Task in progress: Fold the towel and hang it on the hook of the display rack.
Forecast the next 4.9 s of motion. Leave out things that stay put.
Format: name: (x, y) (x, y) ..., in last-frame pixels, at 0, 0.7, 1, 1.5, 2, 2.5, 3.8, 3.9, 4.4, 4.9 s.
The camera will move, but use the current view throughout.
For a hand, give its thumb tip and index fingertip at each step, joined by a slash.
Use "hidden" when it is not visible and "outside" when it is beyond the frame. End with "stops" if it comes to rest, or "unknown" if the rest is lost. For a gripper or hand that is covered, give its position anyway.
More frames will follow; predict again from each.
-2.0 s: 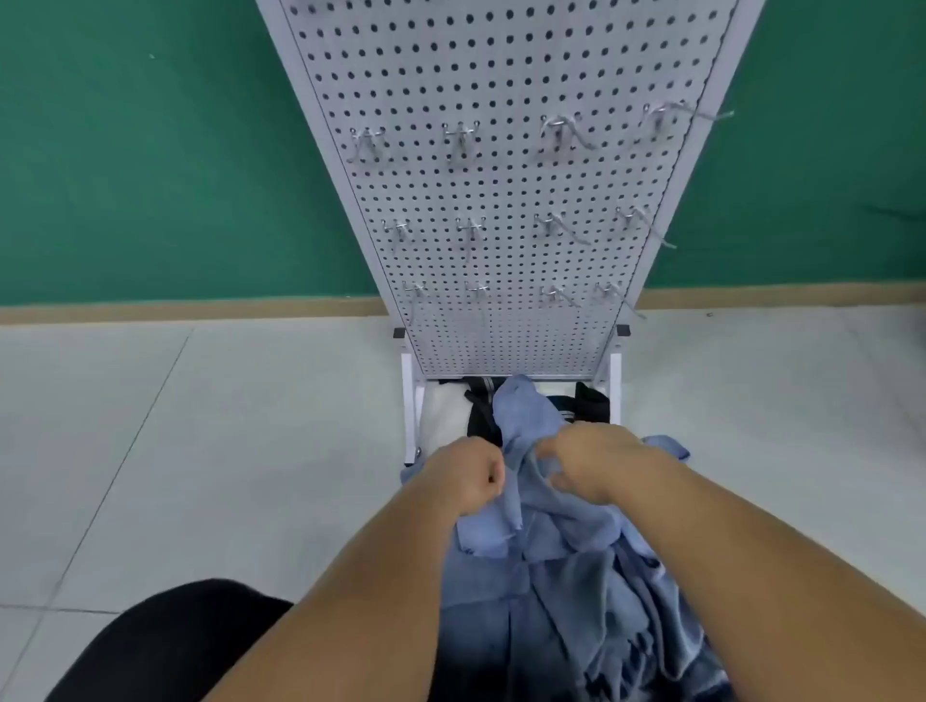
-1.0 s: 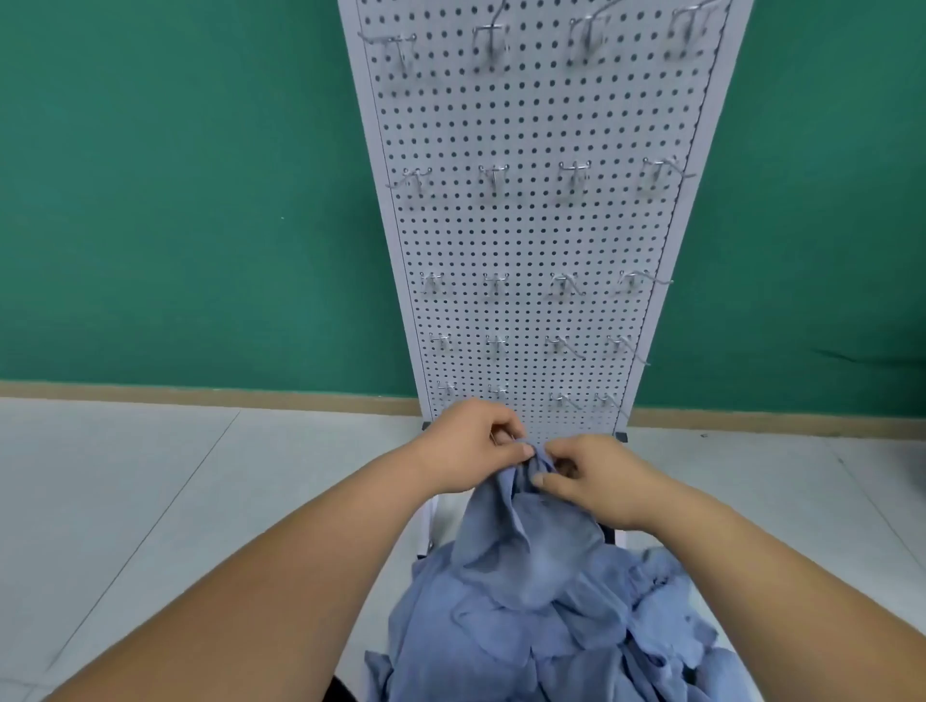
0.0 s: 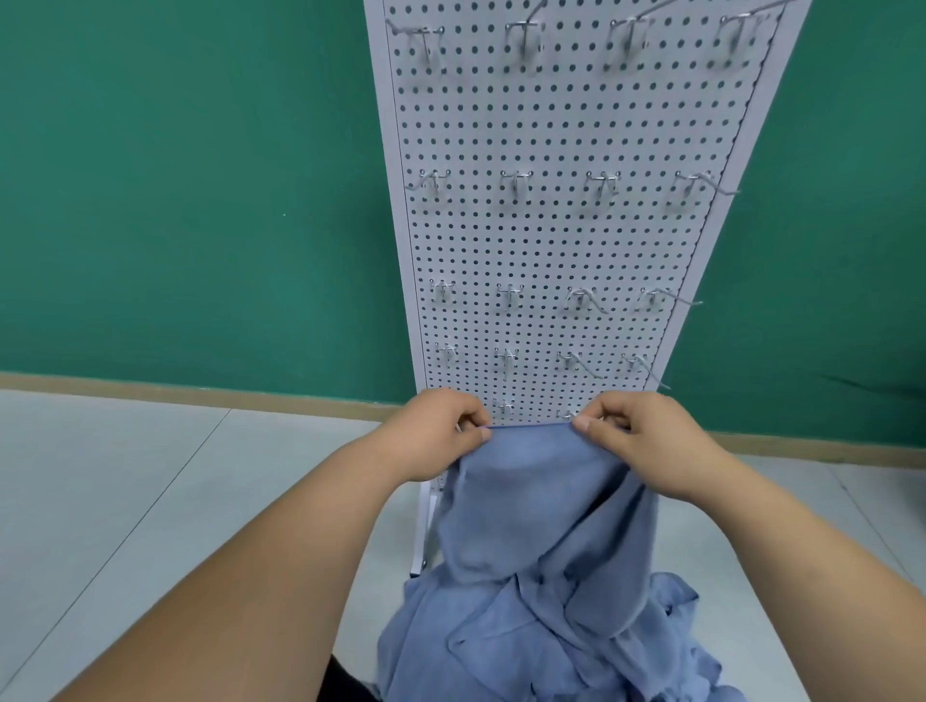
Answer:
blue-gray towel: (550, 521) (551, 499) (592, 529) (578, 517) (573, 512) (567, 502) (557, 486) (559, 486) (552, 506) (561, 510)
left hand: (486, 432)/(486, 436) (440, 405)/(431, 411) (549, 428)/(560, 402) (482, 397)/(481, 407) (562, 434)/(571, 426) (506, 402)/(506, 411) (550, 417)/(553, 393) (556, 409)/(558, 391) (551, 426)/(553, 407) (570, 437)/(564, 427)
right hand: (578, 421)/(588, 439) (629, 439)/(643, 452) (565, 422)/(570, 429) (617, 433)/(626, 442) (568, 428)/(568, 432) (604, 448)/(612, 447) (581, 411)/(593, 415) (581, 411)/(593, 415) (571, 434)/(566, 422) (570, 430)/(582, 437)

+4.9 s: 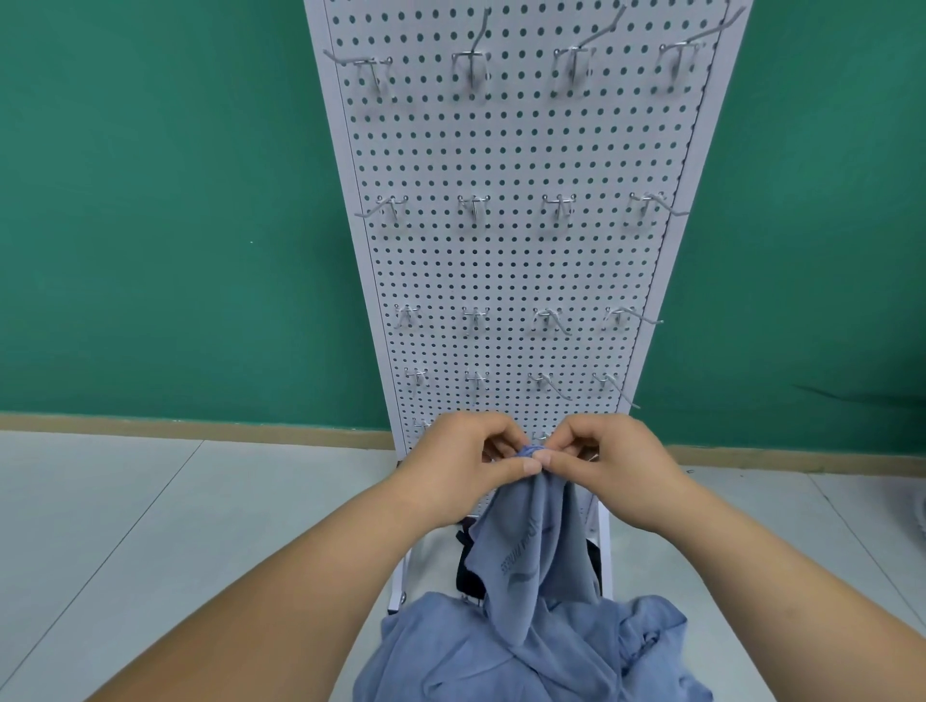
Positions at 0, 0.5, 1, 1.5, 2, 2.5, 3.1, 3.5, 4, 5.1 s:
blue-gray towel: (528, 543) (513, 517) (510, 480) (522, 466) (527, 469) (543, 478) (529, 505) (531, 526) (551, 495) (542, 510)
left hand: (535, 464)/(529, 454) (503, 415)/(509, 417) (378, 384)/(382, 388) (387, 393)/(389, 394) (385, 389)/(391, 393) (411, 376)/(415, 386) (528, 428)/(527, 426) (521, 424)/(534, 429) (499, 460)/(503, 441) (490, 448)/(499, 419)
right hand: (536, 457)/(548, 464) (552, 473)/(550, 457) (631, 444)/(645, 448) (669, 409)/(676, 415) (669, 397)/(672, 409) (663, 366)/(658, 379) (551, 429)/(549, 421) (538, 440)/(544, 427) (573, 421)/(568, 413) (563, 444)/(561, 436)

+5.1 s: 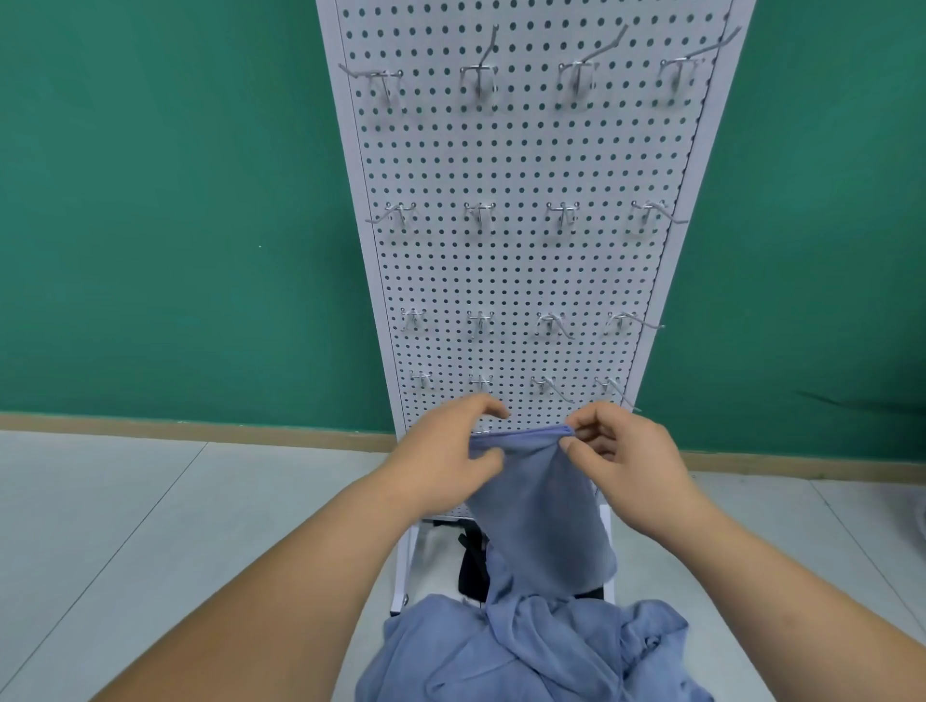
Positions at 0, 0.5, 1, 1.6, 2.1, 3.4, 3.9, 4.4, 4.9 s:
blue-gray towel: (546, 510) (520, 522) (514, 467) (533, 417) (530, 463) (538, 435) (524, 426) (501, 405) (439, 291)
left hand: (495, 449)/(504, 420) (529, 429)/(542, 419) (453, 380)/(461, 366) (409, 359)/(414, 368) (427, 416)/(418, 390) (440, 394)/(423, 403) (507, 405)/(487, 406) (480, 435)/(483, 382) (372, 317)/(377, 243)
right hand: (567, 445)/(564, 437) (541, 504)/(542, 485) (590, 515)/(614, 497) (652, 381)/(645, 389) (634, 431)/(638, 394) (634, 412)/(646, 410) (552, 407)/(565, 388) (504, 419)/(508, 384) (427, 289)/(420, 262)

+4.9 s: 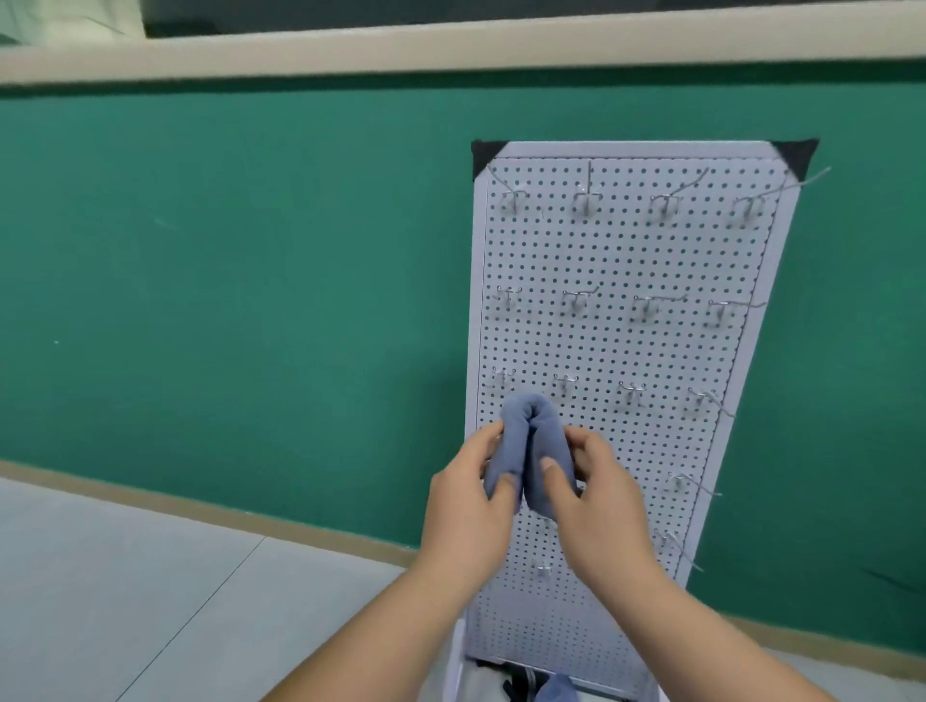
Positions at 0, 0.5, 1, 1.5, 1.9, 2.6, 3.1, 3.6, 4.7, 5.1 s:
blue-gray towel: (530, 441) (515, 202) (505, 207) (492, 246) (492, 246) hidden hidden hidden hidden hidden
blue-gray towel: hidden hidden hidden hidden hidden outside outside outside (614, 673) outside
left hand: (505, 474)/(520, 426) (463, 226)/(468, 186) (470, 215)/(475, 210) (477, 311)/(459, 294) (495, 678)/(497, 629) outside (598, 605)/(598, 603) (636, 625)/(628, 611) (478, 544)/(476, 564) (626, 617)/(628, 597)
right hand: (548, 459)/(548, 442) (551, 200)/(544, 185) (531, 199)/(528, 194) (509, 313)/(538, 254) (560, 687)/(553, 632) outside (601, 665)/(616, 668) (642, 610)/(648, 628) (706, 640)/(719, 652) (640, 615)/(642, 623)

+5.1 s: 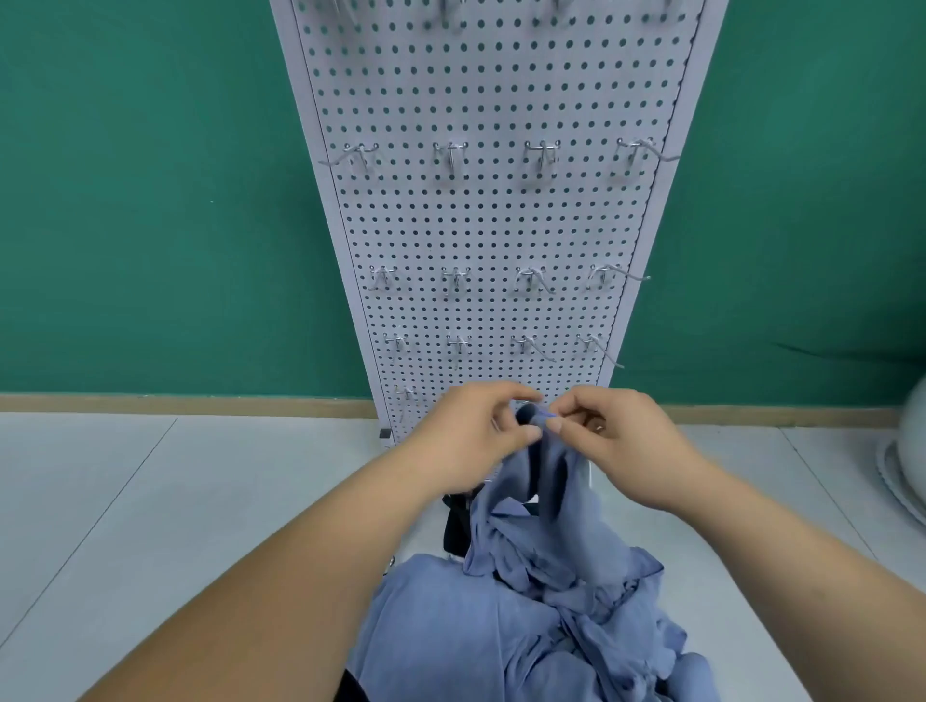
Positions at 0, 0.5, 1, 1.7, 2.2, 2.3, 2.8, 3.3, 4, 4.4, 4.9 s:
blue-gray towel: (550, 507) (519, 491) (518, 448) (549, 516) (523, 498) (526, 506) (533, 511) (536, 498) (525, 438) (532, 444) (547, 404)
left hand: (535, 427)/(539, 406) (498, 391)/(495, 392) (412, 377)/(410, 376) (535, 423)/(533, 403) (536, 417)/(535, 401) (533, 417)/(533, 403) (530, 420)/(531, 405) (519, 405)/(525, 403) (418, 378)/(413, 376) (414, 383)/(406, 382) (413, 342)/(418, 353)
right hand: (550, 423)/(551, 431) (606, 439)/(597, 440) (622, 417)/(621, 420) (550, 428)/(557, 427) (558, 423)/(573, 426) (557, 426)/(572, 426) (554, 433)/(563, 434) (556, 434)/(566, 427) (645, 396)/(659, 396) (661, 368)/(674, 362) (694, 327)/(679, 341)

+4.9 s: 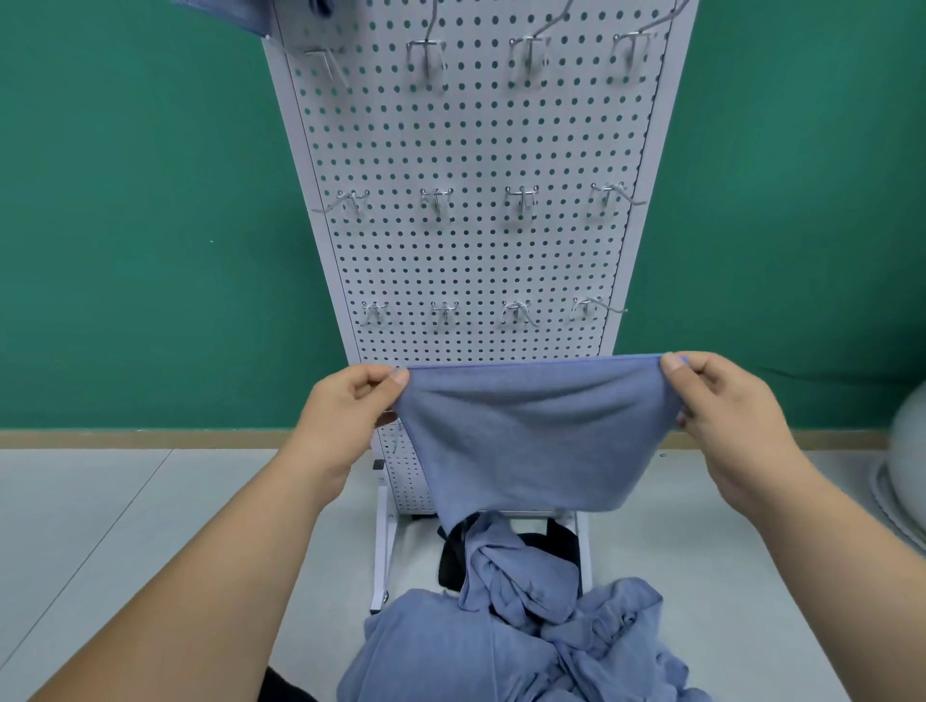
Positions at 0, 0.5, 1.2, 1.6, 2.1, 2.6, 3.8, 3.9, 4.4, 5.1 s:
blue-gray towel: (532, 434) (538, 502) (534, 513) (536, 508) (517, 513) (524, 517) (509, 477) (499, 466) (525, 418) (523, 449)
left hand: (402, 376)/(407, 386) (464, 399)/(464, 405) (523, 436)/(519, 429) (521, 438)/(538, 432) (471, 433)/(473, 433) (458, 443)/(468, 434) (434, 381)/(440, 372) (420, 379)/(424, 373) (385, 364)/(393, 379) (419, 412)/(419, 395)
right hand: (670, 358)/(657, 371) (618, 392)/(614, 393) (539, 434)/(537, 425) (541, 441)/(553, 433) (576, 447)/(579, 452) (568, 448)/(572, 447) (583, 526)/(612, 505) (592, 523)/(610, 498) (640, 373)/(638, 360) (610, 425)/(614, 401)

